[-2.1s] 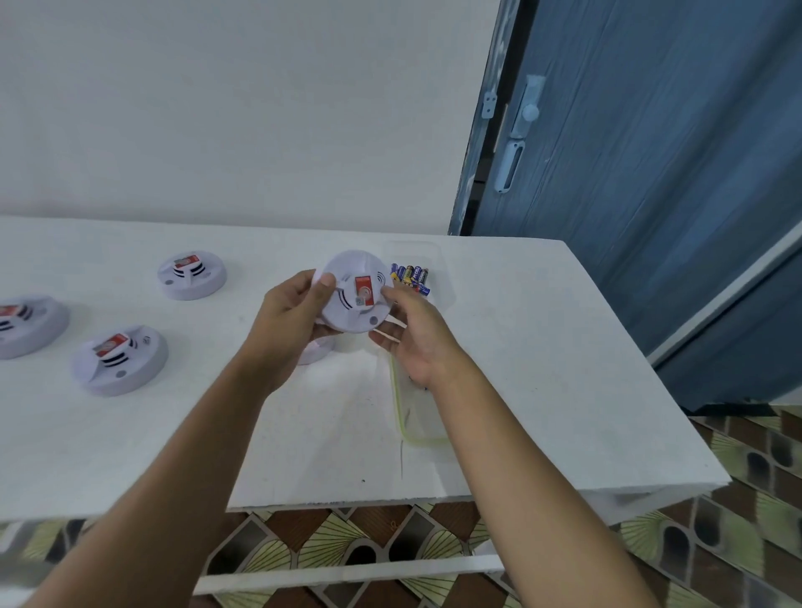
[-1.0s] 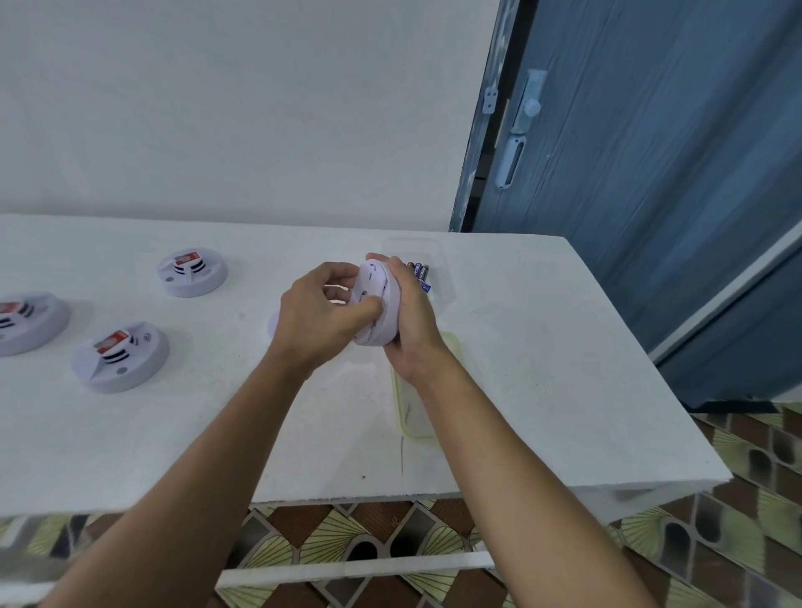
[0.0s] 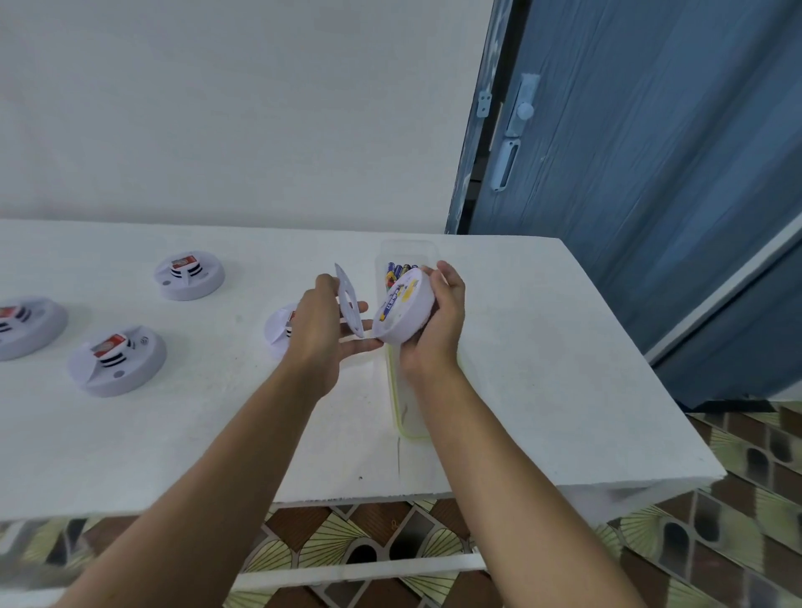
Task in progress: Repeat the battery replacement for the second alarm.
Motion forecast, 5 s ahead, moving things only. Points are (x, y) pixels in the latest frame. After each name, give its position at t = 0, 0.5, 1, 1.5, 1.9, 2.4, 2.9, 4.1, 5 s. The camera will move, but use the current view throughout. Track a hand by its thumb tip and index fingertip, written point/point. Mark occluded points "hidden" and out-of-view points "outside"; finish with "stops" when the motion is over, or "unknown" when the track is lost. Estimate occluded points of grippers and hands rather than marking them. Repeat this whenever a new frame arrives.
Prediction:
white alarm mounting plate: (350, 302) (337, 266) (374, 267) (402, 285) (399, 288) stops
left hand: (335, 287)/(353, 294) (322, 253)/(335, 247) (378, 267)/(364, 253) (419, 285)/(389, 256) (417, 287)/(385, 261) (411, 287)/(376, 266) (410, 292)/(374, 275) (410, 291)/(375, 273) (410, 294)/(377, 269)
right hand: (425, 270)/(426, 267) (430, 267)/(399, 256) (434, 276)/(406, 252) (433, 271)/(404, 250) (430, 274)/(402, 250) (425, 279)/(394, 256) stops

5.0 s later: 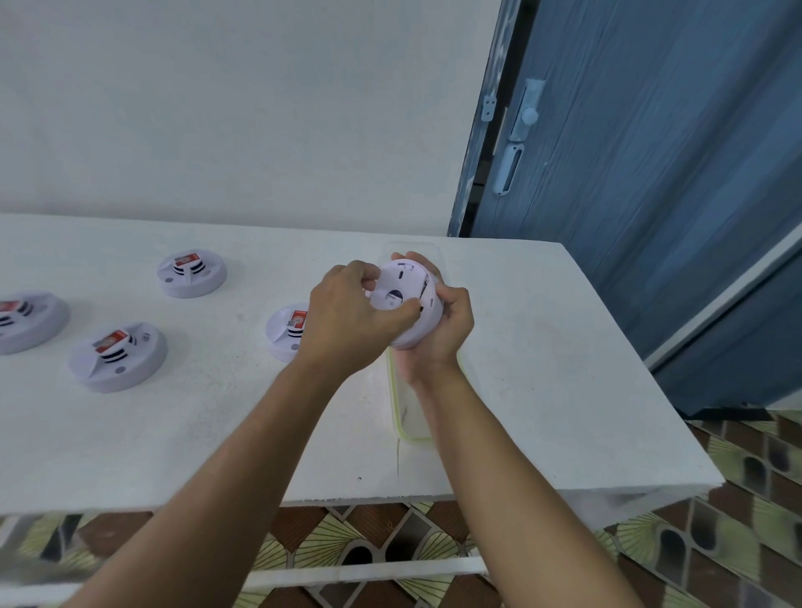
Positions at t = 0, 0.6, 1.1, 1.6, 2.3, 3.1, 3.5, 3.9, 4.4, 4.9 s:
white round smoke alarm: (412, 303) (409, 306) (414, 301) (400, 304) (392, 312) (413, 291) stops
white alarm mounting plate: (397, 295) (394, 297) (358, 301) (350, 302) (351, 248) (392, 286) (395, 288) (404, 296) (401, 288) (399, 286)
left hand: (413, 296)/(380, 271) (411, 306)/(383, 280) (350, 284)/(358, 290) (344, 292)/(359, 300) (343, 258)/(352, 246) (409, 290)/(377, 263) (414, 286)/(377, 270) (423, 302)/(389, 267) (415, 289)/(382, 259) (416, 284)/(380, 272)
right hand: (429, 284)/(402, 260) (426, 285)/(393, 265) (453, 275)/(421, 271) (421, 297)/(442, 257) (417, 277)/(377, 274) (428, 269)/(408, 253) (427, 276)/(411, 256) stops

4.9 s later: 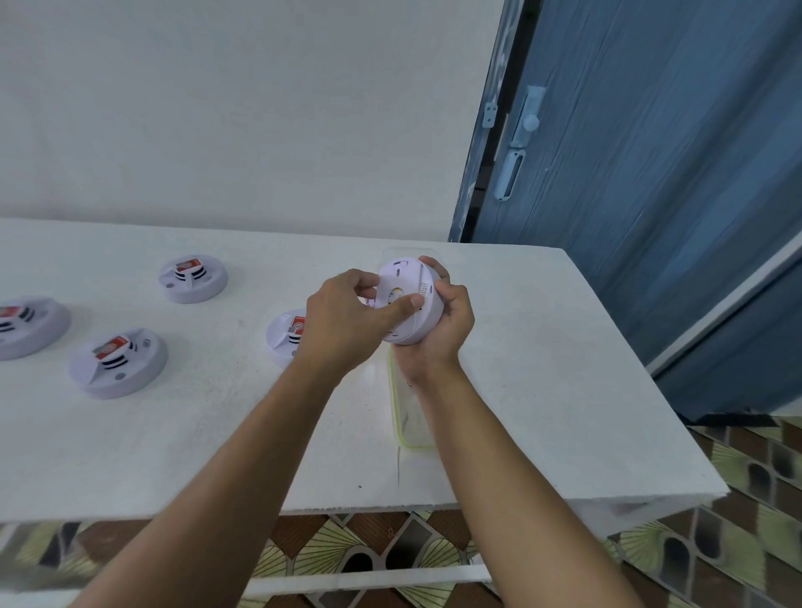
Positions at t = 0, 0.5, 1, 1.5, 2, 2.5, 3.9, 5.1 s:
white round smoke alarm: (412, 301) (412, 301) (409, 301) (402, 302) (413, 310) (409, 316) (400, 332) (407, 319)
white alarm mounting plate: (400, 293) (399, 297) (396, 299) (389, 300) (408, 305) (406, 311) (391, 332) (396, 318)
left hand: (417, 292)/(381, 279) (415, 301)/(382, 274) (404, 285)/(383, 277) (394, 294)/(373, 275) (404, 330)/(394, 286) (402, 338)/(389, 301) (406, 293)/(373, 301) (402, 306)/(382, 295)
right hand: (427, 283)/(410, 263) (428, 281)/(407, 264) (420, 286)/(408, 265) (413, 286)/(400, 263) (436, 281)/(400, 269) (432, 287)/(395, 273) (415, 304)/(390, 294) (417, 292)/(400, 288)

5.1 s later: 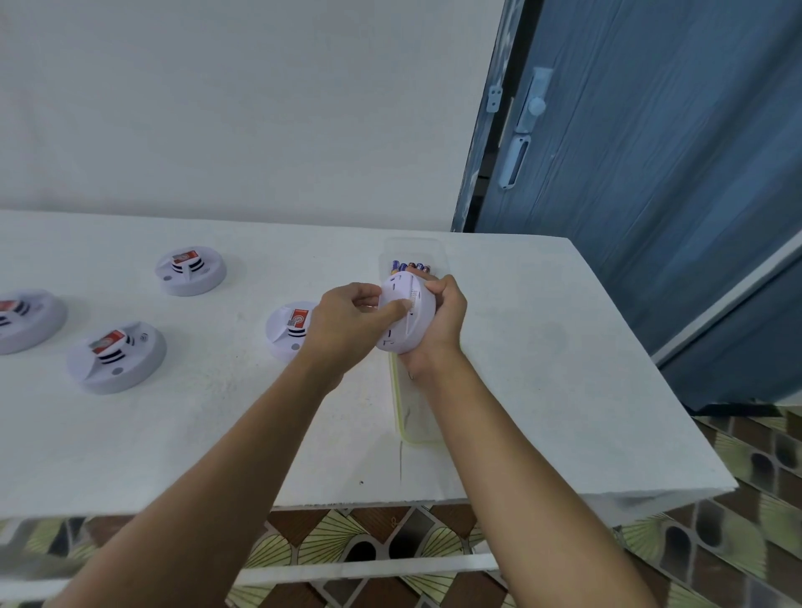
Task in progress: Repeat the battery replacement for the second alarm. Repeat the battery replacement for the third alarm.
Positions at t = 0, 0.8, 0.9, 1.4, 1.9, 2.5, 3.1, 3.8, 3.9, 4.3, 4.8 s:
white round smoke alarm: (409, 312) (344, 291) (339, 294) (309, 292) (295, 277) (292, 269) (308, 261) (314, 279) stops
left hand: (403, 298)/(383, 288) (314, 280)/(329, 276) (327, 292)/(326, 272) (318, 320)/(302, 266) (302, 307)/(288, 249) (295, 296)/(283, 243) (304, 267)/(300, 253) (305, 282)/(291, 270) (302, 280)/(290, 271) (242, 285)/(246, 275) (105, 313)/(84, 357)
right hand: (419, 284)/(402, 280) (378, 272)/(365, 280) (371, 272)/(360, 280) (340, 272)/(336, 283) (327, 259)/(322, 271) (323, 250)/(318, 262) (334, 259)/(331, 256) (344, 287)/(335, 280) (337, 288)/(326, 282) (263, 275)/(250, 259) (143, 340)/(133, 352)

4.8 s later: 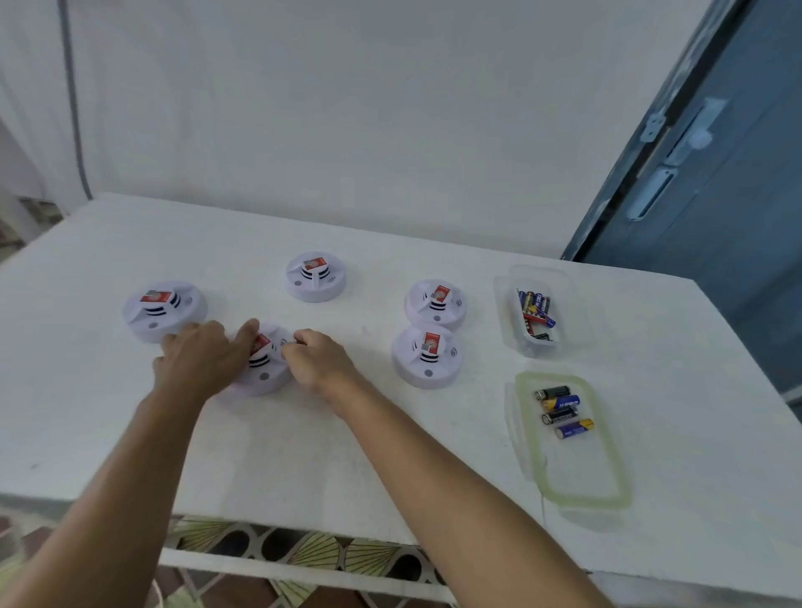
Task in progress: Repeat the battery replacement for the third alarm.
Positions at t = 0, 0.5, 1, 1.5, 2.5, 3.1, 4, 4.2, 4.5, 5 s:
white round smoke alarm: (257, 359) (281, 339) (388, 296) (440, 318) (485, 340) (501, 362) (552, 369) (559, 374) (556, 377) (559, 371)
white alarm mounting plate: hidden hidden hidden (468, 341) (619, 404) (687, 468) (564, 483) (558, 483) (579, 488) (579, 488)
left hand: (255, 318)/(225, 354) (282, 311)/(250, 324) (389, 317)/(369, 297) (443, 337)/(433, 308) (500, 358)/(475, 316) (528, 380)/(494, 333) (478, 440)/(444, 401) (477, 444)/(440, 408) (481, 425)/(449, 385) (565, 387)/(552, 358)
right hand: (289, 349)/(280, 360) (285, 320)/(278, 332) (429, 261)/(382, 277) (459, 279)/(429, 279) (501, 307)/(467, 302) (521, 324)/(492, 328) (586, 341)/(554, 337) (594, 346)/(564, 342) (589, 349)/(563, 347) (595, 342)/(551, 336)

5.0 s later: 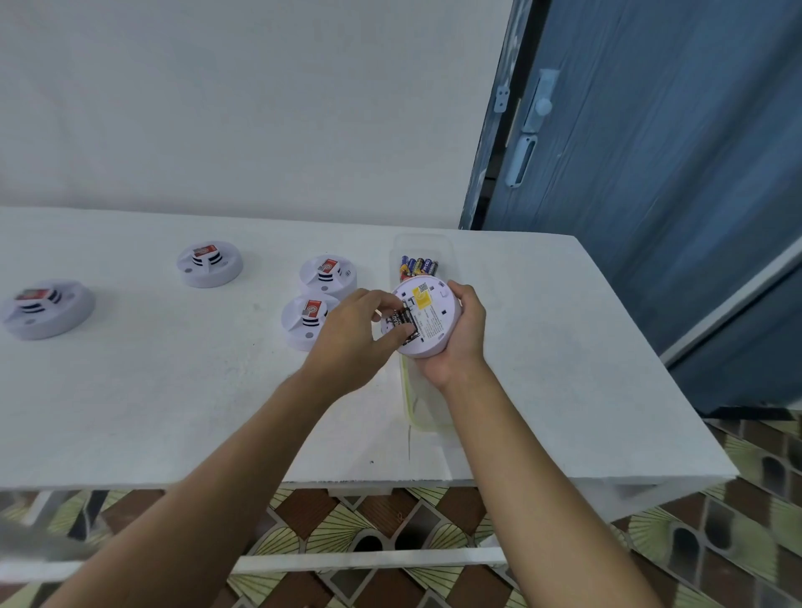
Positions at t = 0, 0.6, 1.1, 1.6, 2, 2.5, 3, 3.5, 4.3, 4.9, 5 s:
white round smoke alarm: (420, 316) (434, 309) (451, 312) (460, 314) (468, 312) (474, 322) (485, 319) (519, 326) (505, 325) (492, 332) (493, 332)
black AA battery: (399, 326) (412, 318) (434, 327) (451, 329) (455, 325) (461, 336) (473, 315) (452, 348) (447, 382) stops
left hand: (409, 323)/(401, 301) (427, 325)/(419, 296) (451, 332)/(437, 314) (441, 313)/(447, 312) (448, 296)/(452, 304) (471, 314)/(453, 312) (484, 321)/(462, 296) (457, 346)/(471, 333) (490, 345)/(490, 307) (482, 349)/(455, 350) (478, 347)/(457, 351)
right hand: (437, 283)/(405, 285) (455, 277)/(423, 280) (463, 281)/(440, 290) (473, 281)/(451, 284) (486, 280)/(464, 280) (490, 289)/(468, 290) (503, 289)/(480, 287) (544, 301)/(524, 296) (523, 295)/(502, 290) (503, 299)/(487, 305) (506, 301)/(487, 305)

